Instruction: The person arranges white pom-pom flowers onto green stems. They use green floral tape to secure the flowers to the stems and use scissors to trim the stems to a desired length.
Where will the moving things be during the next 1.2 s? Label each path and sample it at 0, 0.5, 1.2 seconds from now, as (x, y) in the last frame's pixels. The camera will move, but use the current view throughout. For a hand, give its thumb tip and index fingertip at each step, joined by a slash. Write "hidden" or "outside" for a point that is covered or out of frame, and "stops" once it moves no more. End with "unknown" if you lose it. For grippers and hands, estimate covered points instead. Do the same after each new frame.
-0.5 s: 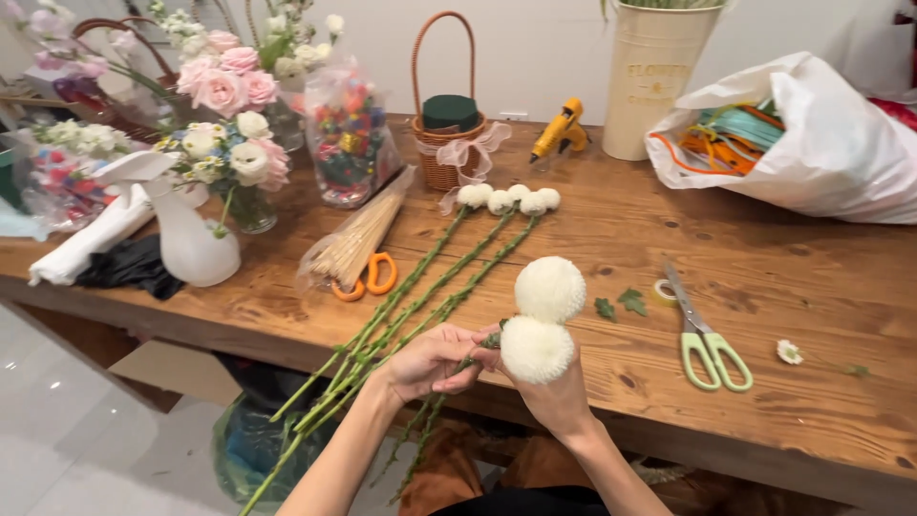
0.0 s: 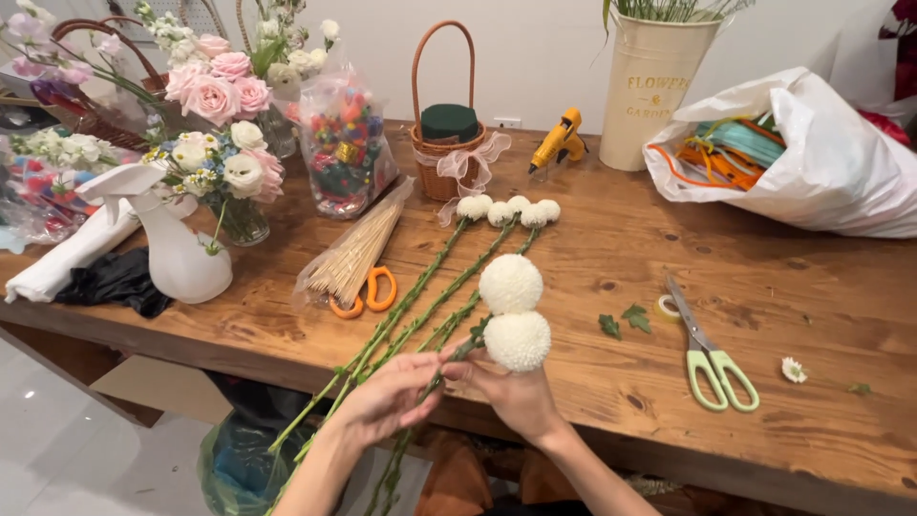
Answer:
white pom-pom flowers on green stem: (461, 353) (425, 270) (401, 250)
left hand: (444, 374)/(453, 378) (407, 294)/(411, 305) (388, 261)/(391, 259)
right hand: (447, 371)/(447, 352) (439, 295)/(432, 269) (647, 343)/(635, 338)

